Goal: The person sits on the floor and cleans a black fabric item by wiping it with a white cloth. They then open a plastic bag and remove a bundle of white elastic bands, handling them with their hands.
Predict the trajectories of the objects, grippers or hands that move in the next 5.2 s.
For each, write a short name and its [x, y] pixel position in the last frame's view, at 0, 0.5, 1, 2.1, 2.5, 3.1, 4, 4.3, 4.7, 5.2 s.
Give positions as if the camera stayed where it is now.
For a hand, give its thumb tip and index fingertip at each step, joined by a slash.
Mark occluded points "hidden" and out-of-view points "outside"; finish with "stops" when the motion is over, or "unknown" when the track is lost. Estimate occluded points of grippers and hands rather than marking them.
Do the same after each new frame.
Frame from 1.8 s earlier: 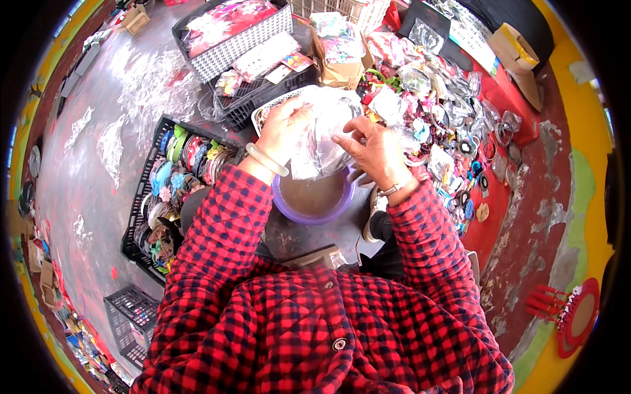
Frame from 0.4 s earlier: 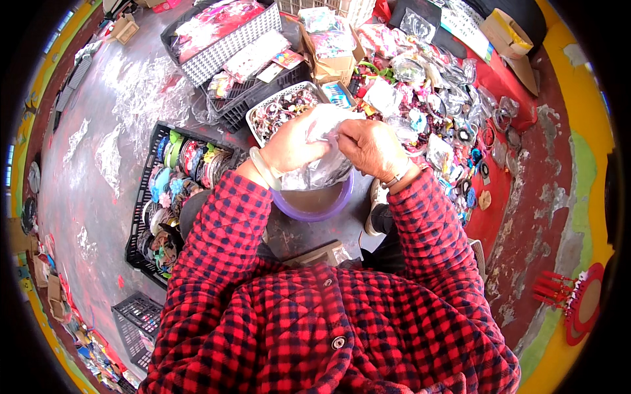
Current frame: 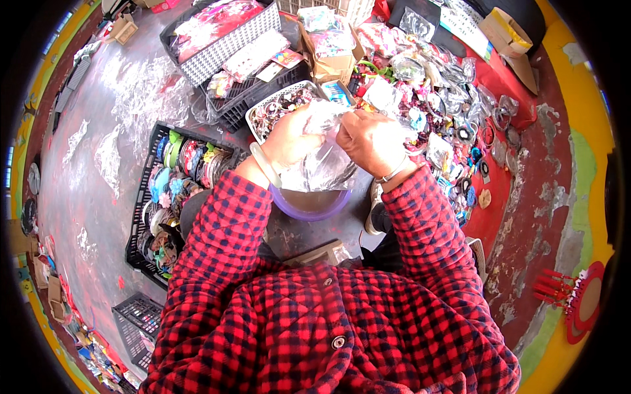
clear plastic bag: [320, 153] [321, 150] [315, 148] [313, 172] [312, 198] [318, 186] [315, 182] [313, 191] [324, 206] [325, 190]
bundle of headbands: [322, 151] [323, 150] [318, 150] [316, 172] [316, 197] [321, 189] [317, 184] [316, 192] [322, 206] [322, 190]
grey-brown cloth glove: hidden [375, 163] hidden [368, 192] [374, 202] [379, 184] [376, 182] [376, 188] [385, 182] [385, 173]
left hand: [320, 139]/[331, 111] [319, 141]/[329, 111] [312, 133]/[323, 107] [310, 164]/[320, 131] [300, 181]/[326, 156] [308, 184]/[331, 146] [319, 161]/[334, 143] [311, 177]/[331, 148] [313, 197]/[335, 169] [308, 182]/[328, 149]
right hand: [347, 127]/[354, 130] [359, 127]/[360, 134] [333, 134]/[348, 134] [344, 155]/[358, 171] [356, 180]/[375, 185] [365, 133]/[370, 149] [352, 142]/[345, 154] [359, 138]/[365, 162] [364, 130]/[381, 155] [384, 118]/[370, 141]

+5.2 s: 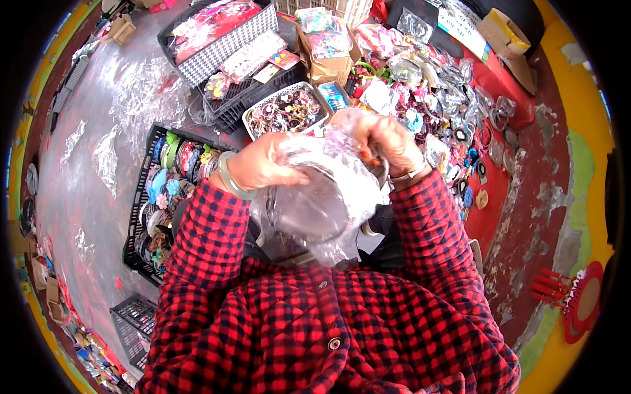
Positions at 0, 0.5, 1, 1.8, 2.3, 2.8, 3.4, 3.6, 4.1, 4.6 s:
clear plastic bag: [320, 192] [308, 117] [336, 113] [332, 116] [323, 122] [327, 106] [312, 126] [311, 129] [320, 147] [320, 147]
bundle of headbands: [317, 192] [310, 115] [342, 105] [332, 114] [330, 116] [332, 102] [318, 119] [316, 121] [326, 139] [326, 140]
grey-brown cloth glove: [380, 175] [337, 196] [339, 177] [346, 175] [344, 173] [345, 161] [346, 167] [355, 174] hidden hidden
left hand: [303, 184]/[323, 152] [304, 112]/[297, 94] [338, 157]/[323, 108] [324, 146]/[326, 143] [282, 99]/[292, 98] [290, 115]/[293, 82] [296, 116]/[298, 104] [297, 115]/[300, 105] [321, 138]/[319, 138] [306, 144]/[299, 145]
right hand: [379, 120]/[365, 143] [345, 117]/[319, 132] [346, 119]/[345, 125] [328, 131]/[337, 140] [356, 110]/[350, 111] [349, 115]/[349, 119] [328, 146]/[344, 138] [324, 142]/[338, 119] [339, 141]/[343, 114] [346, 129]/[341, 110]

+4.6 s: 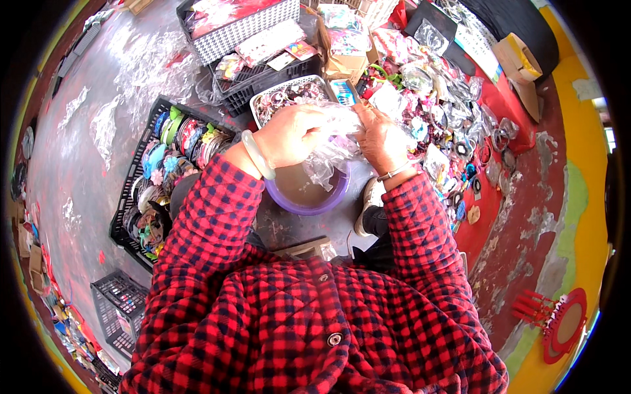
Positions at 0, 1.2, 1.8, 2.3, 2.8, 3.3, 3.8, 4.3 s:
clear plastic bag: [333, 140] [338, 131] [314, 133] [325, 116] [314, 154] [297, 175] [151, 62] hidden
bundle of headbands: [340, 134] [353, 140] [360, 177] [361, 165] [327, 146] [342, 124] [354, 110] [356, 105]
grey-brown cloth glove: hidden [367, 168] [376, 181] [366, 163] [356, 173] [368, 148] [367, 162] [355, 156]
left hand: [323, 134]/[315, 134] [338, 177]/[335, 176] [284, 131]/[294, 125] [309, 96]/[294, 58] [327, 140]/[331, 129] [314, 153]/[324, 144] [143, 49]/[117, 54] [301, 79]/[309, 78]
right hand: [360, 127]/[358, 107] [367, 118]/[367, 120] [366, 145]/[357, 143] [380, 118]/[373, 128] [342, 127]/[341, 118] [372, 109]/[365, 102] [390, 100]/[382, 106] [367, 114]/[367, 98]

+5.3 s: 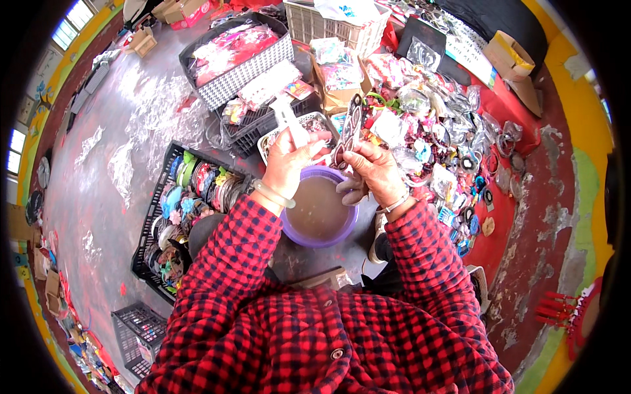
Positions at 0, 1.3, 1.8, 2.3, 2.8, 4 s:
bundle of headbands: [330, 128] [316, 152] [325, 151] [328, 159] [329, 163] [342, 168]
grey-brown cloth glove: [353, 187] [367, 179] [393, 151] [402, 178] [404, 167] [361, 197]
left hand: [318, 144]/[319, 131] [325, 154]/[329, 145] [334, 163]/[336, 156] [337, 170]/[339, 164] [342, 173]/[344, 169] [333, 196]/[338, 185]
right hand: [348, 158]/[341, 156] [376, 152]/[364, 137] [408, 130]/[402, 118] [420, 139]/[418, 134] [430, 127]/[426, 121] [365, 162]/[372, 172]

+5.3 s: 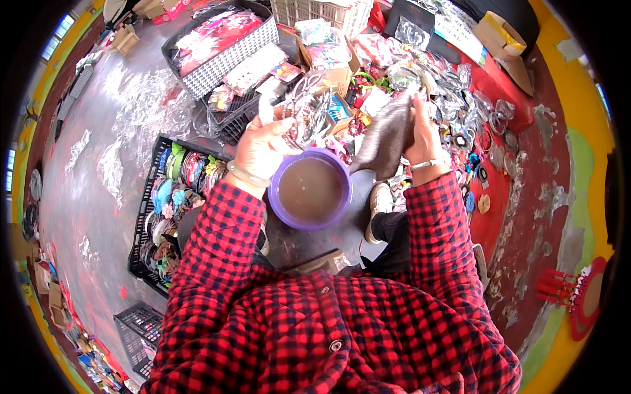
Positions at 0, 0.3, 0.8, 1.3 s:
bundle of headbands: [301, 113] [304, 119] [316, 111] [327, 111]
grey-brown cloth glove: [385, 138] [362, 135] [336, 139] [340, 155]
left hand: [288, 122]/[292, 109] [305, 129]/[308, 119] [332, 143]/[332, 129] [297, 113]/[301, 116]
right hand: [415, 96]/[400, 97] [381, 109]/[372, 103] [339, 128]/[332, 122] [338, 127]/[340, 130]

